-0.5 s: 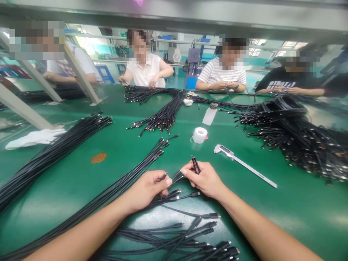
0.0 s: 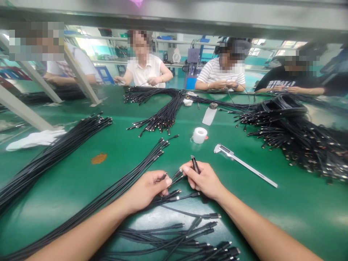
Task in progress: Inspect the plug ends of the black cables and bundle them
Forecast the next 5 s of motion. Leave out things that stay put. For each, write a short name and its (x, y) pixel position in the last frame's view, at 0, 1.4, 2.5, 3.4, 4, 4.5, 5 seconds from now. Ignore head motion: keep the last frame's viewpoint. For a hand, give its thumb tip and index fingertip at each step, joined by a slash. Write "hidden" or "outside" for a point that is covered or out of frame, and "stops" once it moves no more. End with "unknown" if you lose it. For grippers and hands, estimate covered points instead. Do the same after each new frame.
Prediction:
black utility knife: (198, 173) (197, 177) (195, 177) (196, 181) (197, 173) (200, 172) (200, 173)
bunch of black cables: (162, 191) (162, 193) (155, 211) (155, 211) hidden hidden hidden
bunch of black cables: (121, 186) (121, 186) (127, 181) (132, 176) (145, 186) (143, 186) (129, 190)
left hand: (174, 178)/(167, 190) (174, 179)/(175, 181) (159, 163)/(158, 163) (150, 171)/(143, 170) (172, 183)/(165, 171) (168, 168)/(165, 173) (166, 162)/(164, 172)
right hand: (183, 167)/(182, 173) (182, 167)/(181, 175) (179, 167)/(181, 171) (181, 165)/(183, 172) (192, 156)/(183, 150) (192, 157)/(186, 152) (192, 161)/(189, 157)

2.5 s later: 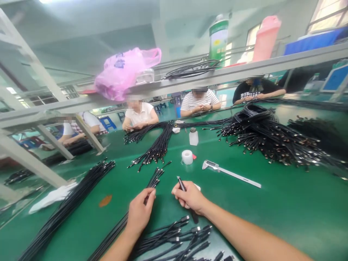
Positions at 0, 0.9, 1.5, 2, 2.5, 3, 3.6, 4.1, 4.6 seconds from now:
black utility knife: (187, 197) (188, 201) (189, 193) (190, 192) (189, 193) (184, 205) (180, 212) stops
bunch of black cables: (130, 213) (136, 210) (144, 213) (143, 214) (131, 220) (134, 212) (138, 217) stops
left hand: (156, 192)/(157, 193) (151, 202)/(146, 203) (165, 206)/(161, 198) (163, 194)/(163, 200) (160, 189)/(162, 199) (158, 193)/(159, 194) (161, 204)/(166, 198) (164, 205)/(164, 201) (164, 205)/(165, 203)
right hand: (172, 191)/(174, 194) (172, 189)/(176, 195) (178, 179)/(175, 175) (180, 179)/(178, 177) (181, 184)/(180, 181) (176, 202)/(174, 202) (169, 217)/(168, 222) (166, 218)/(175, 214) (164, 222)/(172, 213)

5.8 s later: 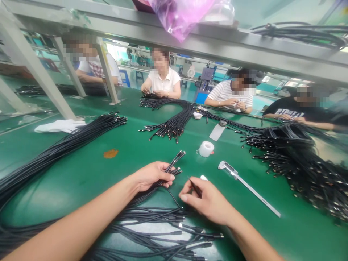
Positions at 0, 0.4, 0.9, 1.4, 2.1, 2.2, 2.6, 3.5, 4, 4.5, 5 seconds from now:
left hand: (179, 180)/(175, 175) (179, 181)/(174, 180) (183, 191)/(177, 184) (182, 187)/(180, 183) (183, 188)/(176, 183) (183, 188)/(175, 183) (183, 189)/(177, 184) (179, 190)/(176, 182) (181, 175)/(179, 178) (181, 175)/(175, 176) (183, 183)/(176, 178)
right hand: (182, 199)/(185, 199) (182, 210)/(182, 212) (185, 189)/(183, 184) (182, 190)/(184, 187) (184, 189)/(186, 183) (183, 189)/(185, 182) (184, 189)/(183, 182) (183, 189)/(183, 185) (182, 192)/(180, 190) (184, 190)/(184, 197) (185, 187)/(186, 191)

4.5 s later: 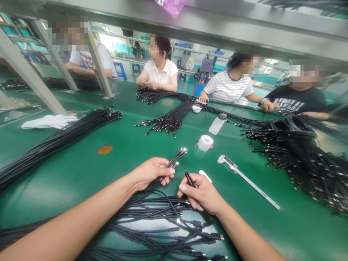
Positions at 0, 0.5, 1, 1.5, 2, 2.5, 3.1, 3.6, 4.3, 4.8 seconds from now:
black utility knife: (194, 191) (196, 190) (197, 188) (200, 188) (201, 187) (201, 187) (201, 187) (201, 187) (203, 185) (206, 181)
left hand: (178, 171)/(171, 172) (179, 179)/(172, 174) (181, 179)/(175, 177) (181, 172)/(177, 176) (184, 180)/(175, 181) (184, 181)/(177, 179) (184, 178)/(180, 178) stops
right hand: (180, 187)/(181, 193) (181, 183)/(182, 187) (183, 181)/(183, 175) (190, 171)/(188, 174) (191, 171)/(191, 172) (190, 171)/(191, 172) (190, 170)/(190, 172) (191, 170)/(190, 169) (200, 162)/(192, 167) (198, 163)/(195, 163)

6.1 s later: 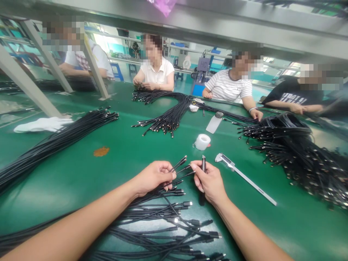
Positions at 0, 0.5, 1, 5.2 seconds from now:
bunch of black cables: (152, 191) (152, 190) (153, 190) (172, 178)

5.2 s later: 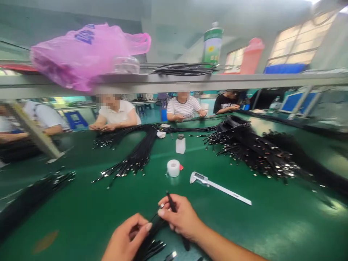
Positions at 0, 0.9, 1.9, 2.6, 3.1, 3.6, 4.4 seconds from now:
black utility knife: (177, 217) (178, 219) hidden hidden (174, 225) (177, 223) (178, 215)
bunch of black cables: (146, 238) (140, 251) (145, 259) (146, 254) outside outside outside
left hand: (152, 223)/(147, 236) (155, 226)/(150, 242) (158, 242)/(159, 239) (152, 238)/(159, 228) (152, 243)/(156, 238) (156, 234)/(154, 235) outside
right hand: (158, 212)/(160, 207) (160, 208)/(166, 214) unknown

